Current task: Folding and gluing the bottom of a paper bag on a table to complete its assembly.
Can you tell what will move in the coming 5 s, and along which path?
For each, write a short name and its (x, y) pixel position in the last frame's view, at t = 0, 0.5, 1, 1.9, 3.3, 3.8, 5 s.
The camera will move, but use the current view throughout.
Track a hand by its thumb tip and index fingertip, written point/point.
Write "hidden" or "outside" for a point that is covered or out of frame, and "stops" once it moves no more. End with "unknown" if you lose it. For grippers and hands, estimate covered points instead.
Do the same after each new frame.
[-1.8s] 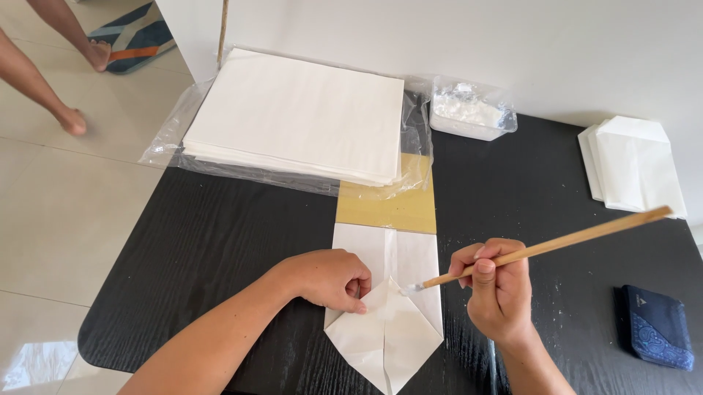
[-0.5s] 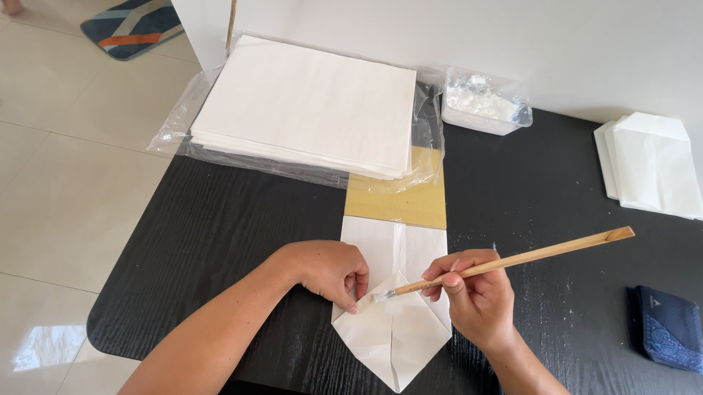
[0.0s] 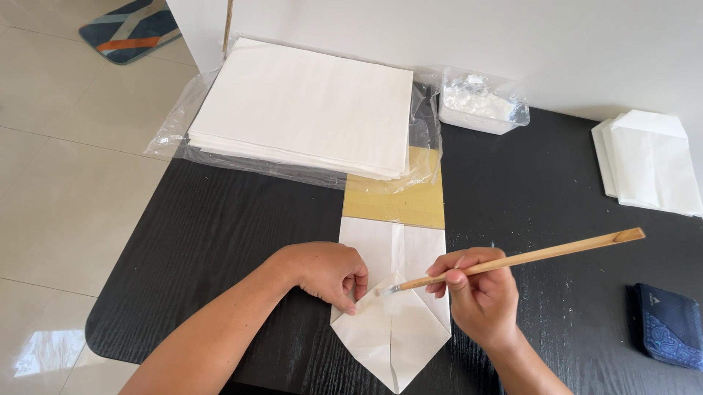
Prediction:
wooden glue brush: (511, 262) (503, 265) (535, 253) (560, 250) (543, 244) (515, 256) (505, 260)
right hand: (456, 269)/(462, 265) (452, 271)/(459, 269) (476, 256)/(482, 258) (499, 249)/(500, 251) (493, 245)/(498, 248) (476, 258)/(471, 261) (457, 265)/(460, 269)

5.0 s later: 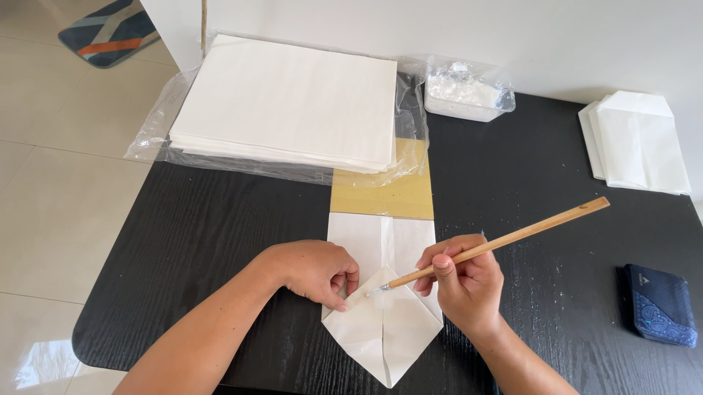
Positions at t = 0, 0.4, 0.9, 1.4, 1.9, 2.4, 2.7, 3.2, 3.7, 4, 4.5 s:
wooden glue brush: (489, 247) (505, 237) (482, 243) (495, 230) (509, 227) (519, 230) (496, 236) (512, 235) (518, 231) (531, 239) (528, 237)
right hand: (441, 255)/(445, 258) (454, 245)/(457, 251) (441, 248)/(443, 252) (454, 238)/(454, 247) (464, 235)/(466, 245) (471, 233)/(466, 247) (453, 243)/(452, 252) (466, 240)/(460, 248) (473, 238)/(466, 247) (478, 241)/(470, 247) (479, 242)/(474, 248)

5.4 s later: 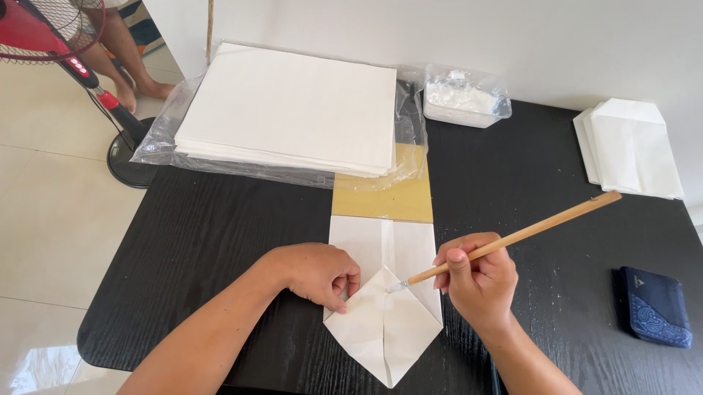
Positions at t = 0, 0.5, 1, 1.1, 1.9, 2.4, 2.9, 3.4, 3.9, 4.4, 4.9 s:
wooden glue brush: (504, 242) (508, 247) (518, 250) (499, 247) (508, 252) (505, 244) (516, 249) (532, 244) (540, 249) (545, 243) (525, 235)
right hand: (462, 249)/(464, 255) (461, 251)/(460, 254) (467, 254)/(464, 256) (453, 255)/(453, 258) (457, 256)/(453, 258) (457, 250)/(456, 255) (461, 252)/(458, 255) (479, 243)/(474, 247) (492, 245)/(484, 245) (497, 243)/(485, 247) (484, 241)/(474, 249)

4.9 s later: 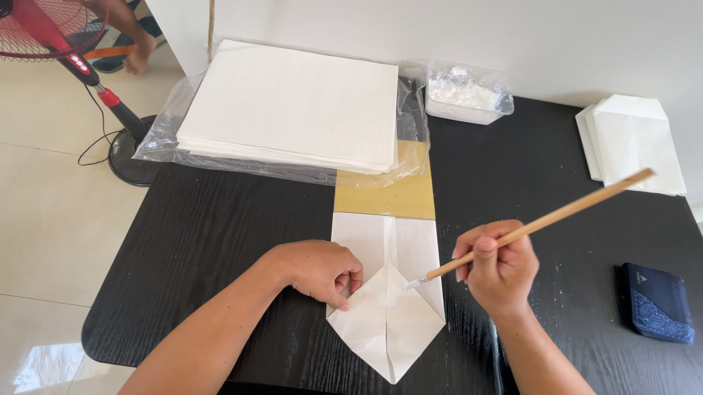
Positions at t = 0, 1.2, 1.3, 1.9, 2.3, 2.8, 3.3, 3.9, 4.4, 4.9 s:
wooden glue brush: (528, 229) (530, 114) (523, 116) stops
left hand: (342, 308)/(348, 296) (344, 313)/(349, 298) (344, 312)/(349, 297) (343, 314)/(348, 298) (343, 314)/(348, 299) (342, 313)/(348, 297) (343, 317)/(347, 299) (345, 320)/(356, 294) (353, 321)/(372, 299) (368, 342)/(385, 312)
right hand: (487, 236)/(477, 244) (518, 97)/(515, 103) (509, 98)/(508, 104) (517, 97)/(510, 113) (525, 98)/(522, 119) (526, 116)/(521, 141) (412, 331)/(406, 280) (403, 333)/(406, 294) (409, 329)/(398, 303) (419, 338)/(390, 317)

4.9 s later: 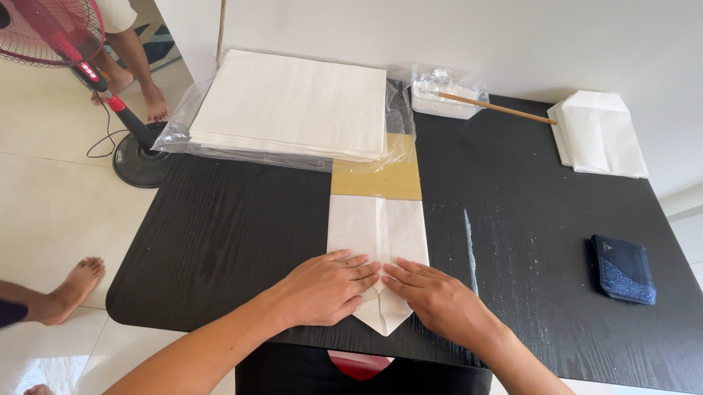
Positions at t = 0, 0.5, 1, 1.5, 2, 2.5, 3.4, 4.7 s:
wooden glue brush: (494, 108) (494, 108) (494, 108) (494, 108) (494, 108) (494, 108) (494, 108) (520, 91)
white paper bag being assembled: (379, 261) (378, 264) (377, 263) (380, 260) (380, 265) (378, 266) (377, 261) (379, 244)
left hand: (364, 300)/(379, 276) (370, 312)/(379, 274) (373, 352)/(378, 276) (367, 331)/(371, 311) (365, 325)/(369, 321) (363, 334)/(372, 319) (382, 294)/(362, 277) (380, 312)/(341, 303)
right hand: (409, 295)/(383, 276) (413, 298)/(379, 287) (416, 311)/(390, 288) (408, 324)/(395, 307) (409, 328)/(402, 322) (399, 328)/(396, 321) (386, 297)/(405, 298) (548, 85)/(524, 95)

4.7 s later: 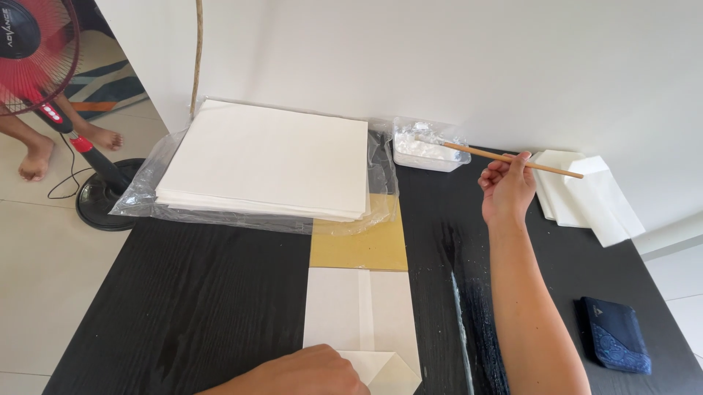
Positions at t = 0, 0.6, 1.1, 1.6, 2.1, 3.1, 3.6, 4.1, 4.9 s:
wooden glue brush: (502, 158) (489, 234) (493, 271) (475, 289) (457, 304) (422, 327) (413, 335) (423, 334) (426, 340)
white paper bag being assembled: (361, 335) (359, 346) (360, 352) (361, 353) (364, 355) (363, 346) stops
left hand: outside outside outside outside outside outside/(335, 383) outside/(340, 366) stops
right hand: (529, 152)/(506, 161) (523, 210)/(499, 224) (524, 243)/(498, 258) (505, 251)/(480, 268) (487, 258)/(463, 282) (425, 324)/(420, 320) (409, 335)/(407, 335) (418, 332)/(415, 333) (419, 333)/(415, 338)

